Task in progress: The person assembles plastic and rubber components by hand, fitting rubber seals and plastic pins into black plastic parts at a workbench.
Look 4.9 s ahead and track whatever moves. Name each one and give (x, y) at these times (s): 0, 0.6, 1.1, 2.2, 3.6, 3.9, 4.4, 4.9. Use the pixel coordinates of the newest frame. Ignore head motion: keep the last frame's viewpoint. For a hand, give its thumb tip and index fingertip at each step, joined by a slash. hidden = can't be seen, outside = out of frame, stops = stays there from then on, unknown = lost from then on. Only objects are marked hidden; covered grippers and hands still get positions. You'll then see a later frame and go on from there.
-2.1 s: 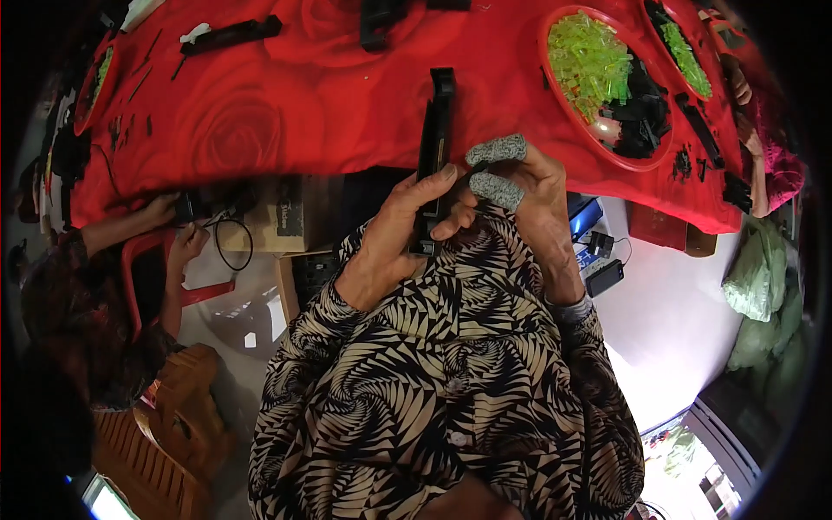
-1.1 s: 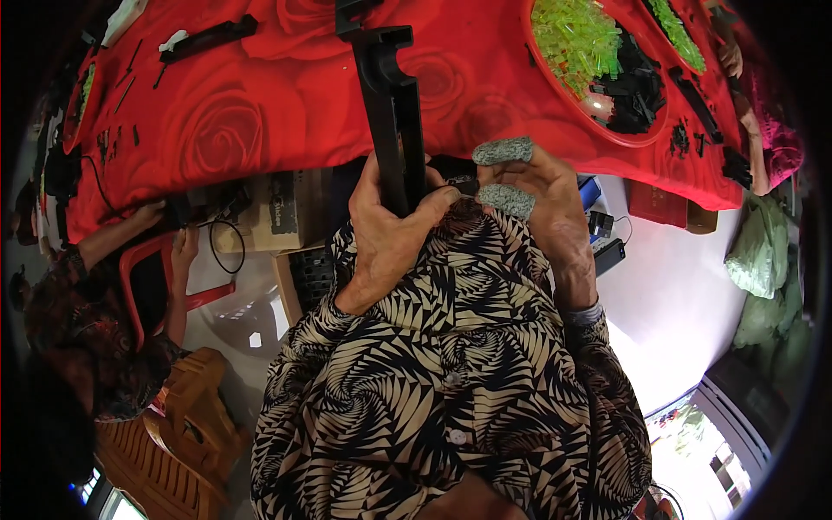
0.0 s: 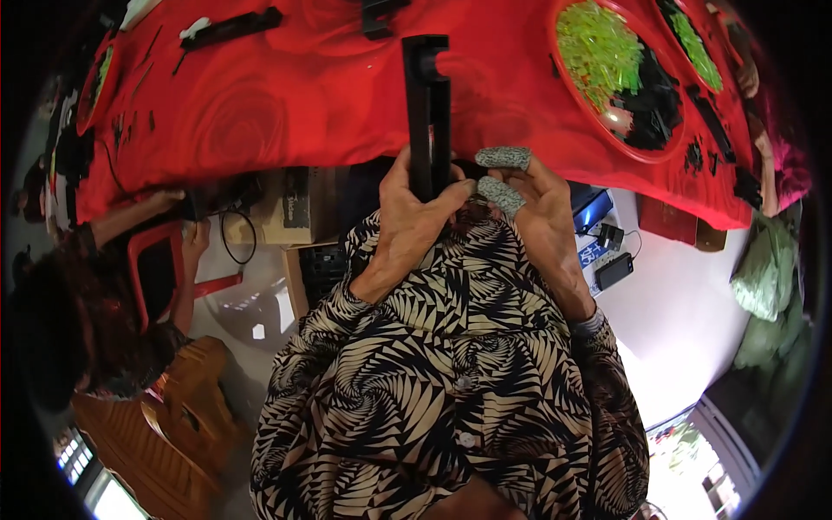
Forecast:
long black plastic housing: (429, 123) (440, 125) (452, 168) (437, 191) (449, 164) stops
small black plastic insert: (474, 187) (480, 175) (476, 168) (449, 174) hidden hidden hidden hidden
left hand: (472, 185)/(448, 158) (476, 187)/(456, 165) (431, 155)/(466, 178) (431, 167)/(450, 186) (438, 183)/(448, 187) (434, 184)/(439, 179) (435, 182)/(435, 180) (434, 182)/(434, 169)
right hand: (483, 192)/(482, 161) (494, 184)/(494, 157) (497, 157)/(490, 132) (466, 162)/(459, 142) (476, 165)/(459, 142) (484, 173)/(454, 143) (474, 182)/(461, 152) (474, 186)/(466, 158)

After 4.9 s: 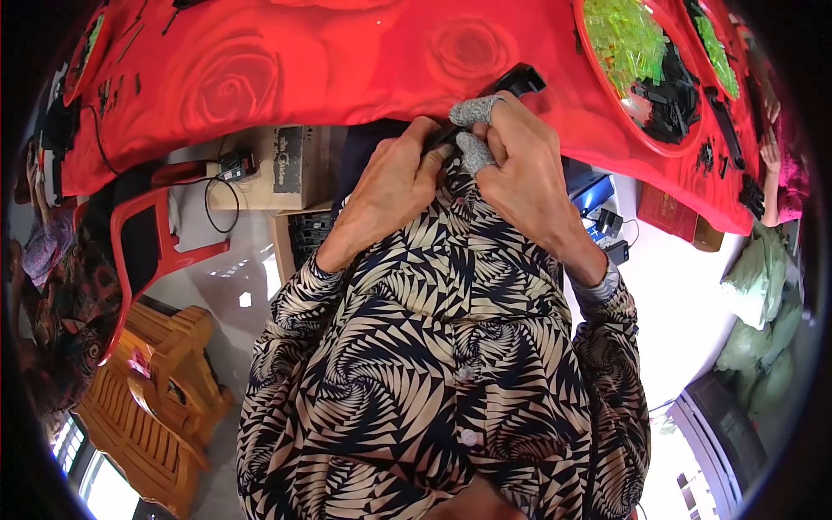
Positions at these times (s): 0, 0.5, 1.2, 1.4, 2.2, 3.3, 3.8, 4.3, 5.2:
long black plastic housing: (458, 127) (474, 130) (458, 190) (458, 191) (467, 197) (451, 192) (438, 188) stops
left hand: (442, 150)/(441, 137) (441, 155)/(436, 149) (436, 201)/(430, 189) (438, 203)/(432, 187) (446, 207)/(436, 194) (440, 208)/(426, 187) (434, 201)/(427, 181) (425, 203)/(426, 182) (424, 208)/(426, 184)
right hand: (487, 158)/(480, 127) (530, 110)/(542, 83) (516, 207)/(487, 172) (505, 210)/(487, 184) (507, 212)/(500, 196) (494, 215)/(486, 185) (486, 211)/(480, 188) (480, 209)/(474, 186) (479, 218)/(476, 194)

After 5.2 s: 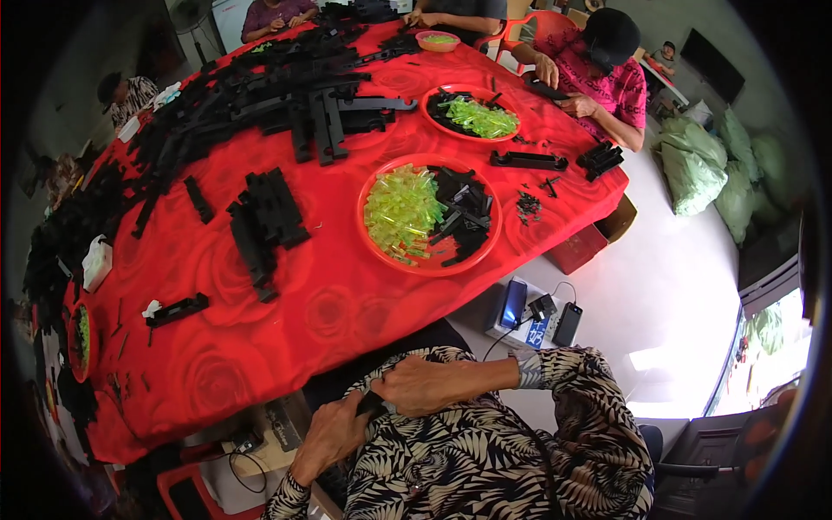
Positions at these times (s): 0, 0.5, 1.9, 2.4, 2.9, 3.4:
long black plastic housing: (370, 402) (372, 399) (349, 353) (338, 341) (342, 351) (349, 354)
left hand: (368, 414)/(361, 400) (368, 411)/(360, 399) (315, 372)/(312, 347) (288, 348)/(294, 329) (296, 351)/(301, 336) (308, 356)/(311, 341)
right hand: (405, 399)/(393, 387) (400, 394)/(392, 383) (406, 345)/(395, 330) (391, 335)/(370, 318) (402, 350)/(378, 336) (387, 355)/(375, 340)

